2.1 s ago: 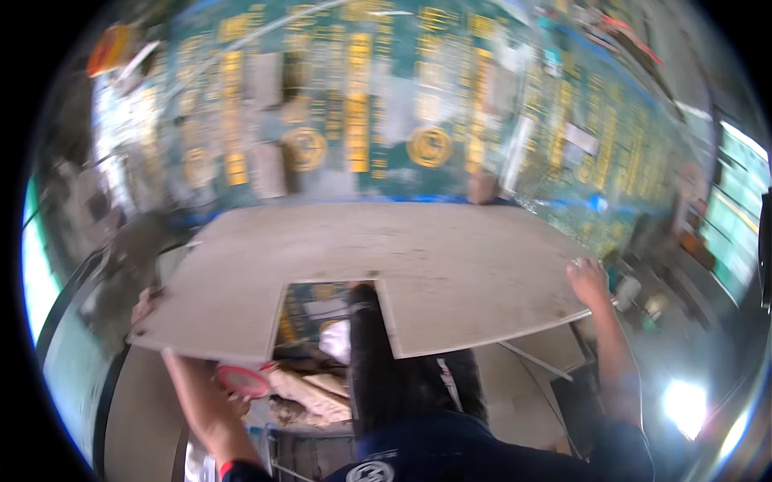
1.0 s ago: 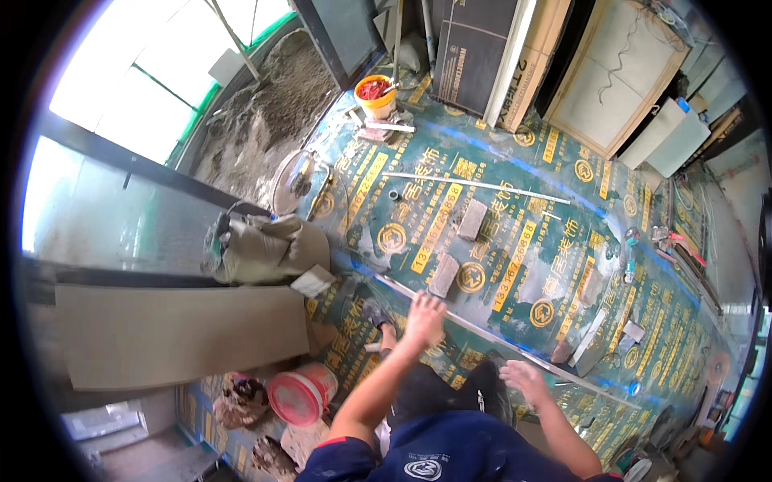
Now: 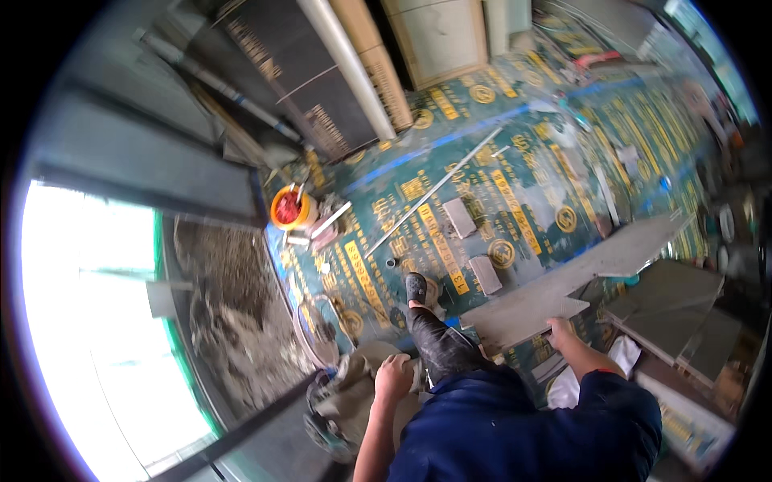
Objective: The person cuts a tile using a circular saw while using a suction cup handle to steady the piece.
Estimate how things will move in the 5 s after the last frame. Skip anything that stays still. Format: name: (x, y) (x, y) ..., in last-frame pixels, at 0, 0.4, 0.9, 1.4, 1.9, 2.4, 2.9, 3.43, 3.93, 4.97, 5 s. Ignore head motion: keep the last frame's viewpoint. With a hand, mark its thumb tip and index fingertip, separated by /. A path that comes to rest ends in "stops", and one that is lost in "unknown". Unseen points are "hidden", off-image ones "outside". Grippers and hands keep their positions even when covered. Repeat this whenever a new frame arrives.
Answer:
large grey notched tile: (573, 280) (577, 290) (577, 283) (580, 267) (567, 253) (531, 227) (512, 224) (514, 235) (528, 240) (515, 228) (515, 228)
teal suction cup handle: hidden hidden hidden (621, 258) (591, 251) (591, 198) (557, 186) (539, 184) stops
left hand: (408, 364)/(408, 359) (347, 295)/(347, 292) (353, 214)/(355, 215) (475, 94)/(470, 92) (620, 199)/(609, 198) (579, 160)/(576, 160) (541, 143)/(536, 144) (530, 145)/(530, 154) (529, 151)/(529, 160) (557, 100)/(561, 100) (558, 102)/(562, 102)
right hand: (547, 319)/(546, 315) (542, 337)/(542, 339) (536, 323)/(537, 332) (520, 305)/(518, 312) (485, 283)/(493, 285) (456, 204)/(467, 218) (458, 140)/(456, 158) (491, 86)/(482, 97) (495, 73)/(487, 82) stops

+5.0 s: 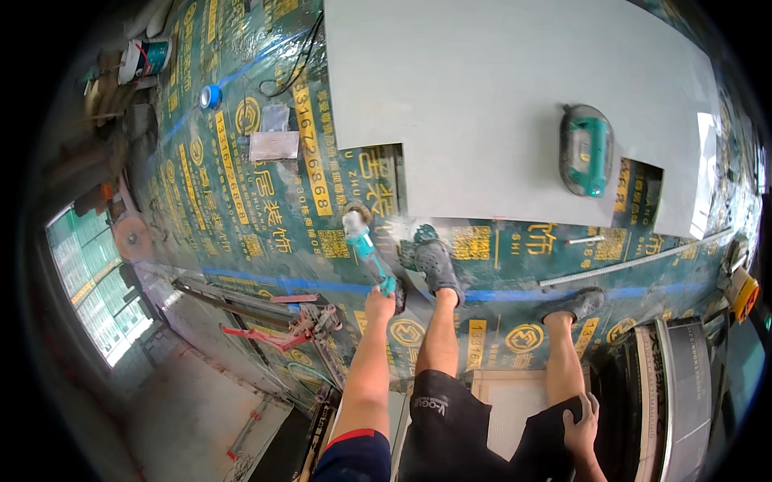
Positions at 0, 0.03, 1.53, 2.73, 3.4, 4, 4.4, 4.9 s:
corded circular saw with blue handle: (273, 136) (273, 136) (273, 136) (278, 189) (305, 167) (307, 101) (633, 138) (605, 331)
teal angle grinder: (370, 258) (370, 256) (317, 250) (317, 250) hidden hidden hidden hidden
left hand: (391, 292)/(377, 288) (390, 288)/(375, 284) (234, 172)/(233, 154) (262, 201)/(262, 199) (316, 207)/(310, 199) (247, 68)/(243, 58) outside (431, 120)/(424, 102)
right hand: (569, 416)/(584, 396) (565, 417)/(581, 397) (516, 249)/(533, 229) (346, 193)/(354, 198) (328, 181)/(323, 180) (342, 116)/(338, 119) (641, 202)/(636, 196) (595, 356)/(593, 355)

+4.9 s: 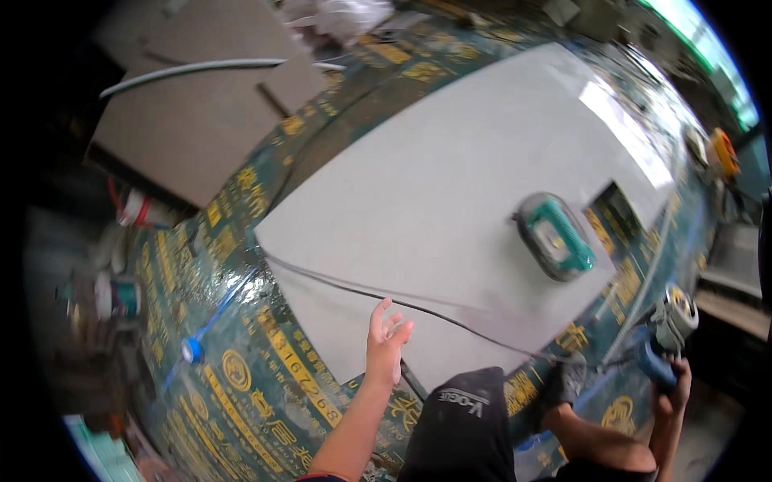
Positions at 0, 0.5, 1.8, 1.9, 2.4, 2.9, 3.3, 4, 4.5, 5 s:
corded circular saw with blue handle: (667, 335) (652, 312) (705, 267) (697, 268) (695, 270) (684, 228) (672, 201) (669, 194) stops
left hand: (396, 318)/(378, 303) (262, 273)/(262, 277) (575, 148)/(575, 156) (580, 199)/(576, 205) (540, 149)/(520, 125) (534, 139)/(514, 122) (530, 138)/(512, 121) (535, 138)/(518, 119) (537, 138)/(520, 119) unknown
right hand: (676, 357)/(674, 359) (674, 340)/(674, 341) (729, 258)/(727, 262) (719, 263)/(718, 263) (713, 271)/(714, 270) (695, 230)/(696, 229) (682, 201)/(682, 200) (677, 194)/(678, 193) stops

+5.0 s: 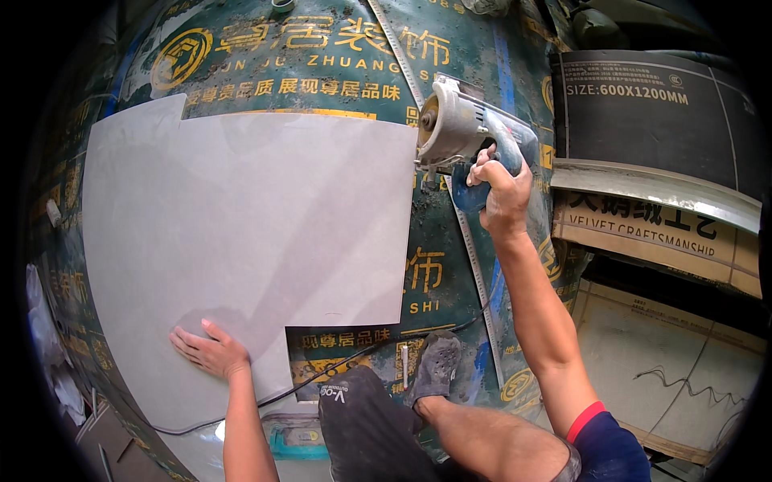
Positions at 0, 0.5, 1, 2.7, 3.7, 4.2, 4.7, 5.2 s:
corded circular saw with blue handle: (467, 135) (467, 134) (465, 137) (460, 149) (459, 156) (458, 163) (457, 174) (456, 176)
right hand: (486, 159)/(487, 150) (487, 162)/(487, 152) (488, 163)/(487, 152) (486, 179)/(491, 157) (485, 190)/(490, 167) (487, 198)/(491, 174) (487, 204)/(493, 182) (486, 207)/(493, 184)

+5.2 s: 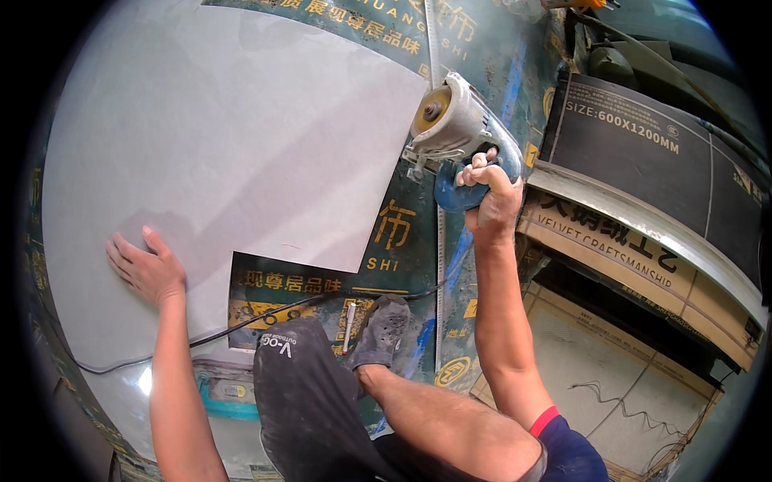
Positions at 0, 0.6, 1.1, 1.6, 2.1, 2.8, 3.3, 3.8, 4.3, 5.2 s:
corded circular saw with blue handle: (457, 135) (457, 136) (454, 140) (454, 143) (452, 145) (450, 148) (449, 154) (448, 155) (448, 158) (448, 162)
right hand: (479, 171)/(490, 153) (480, 171)/(489, 152) (481, 175)/(489, 156) (480, 178)/(490, 159) (481, 182)/(489, 162) (481, 184)/(488, 165) (479, 186)/(487, 168) (479, 181)/(488, 168) (479, 184)/(487, 170) (476, 189)/(485, 174)

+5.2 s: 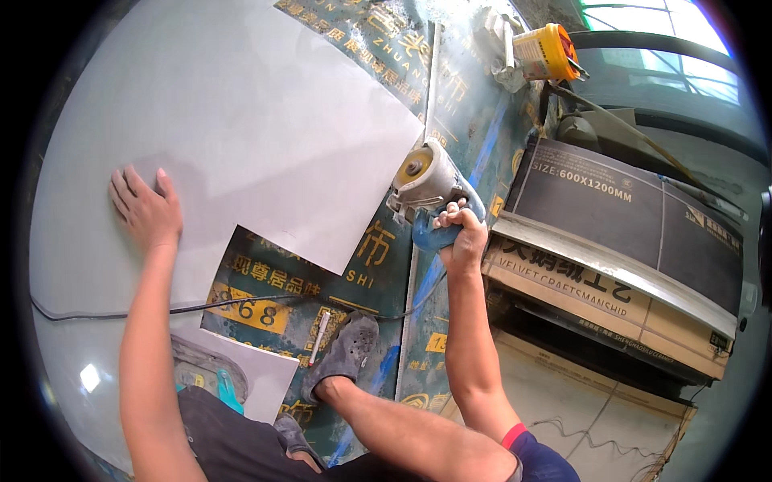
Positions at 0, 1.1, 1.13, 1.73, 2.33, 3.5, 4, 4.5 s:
corded circular saw with blue handle: (432, 190) (427, 195) (428, 194) (428, 206) stops
left hand: (157, 172)/(125, 167) (156, 171)/(125, 166) (156, 171)/(124, 166) (155, 212)/(130, 180) (144, 207)/(126, 179) unknown
right hand: (453, 215)/(461, 204) (448, 222)/(457, 210) (448, 221)/(456, 209) (443, 228)/(451, 220) (449, 227)/(458, 215) stops

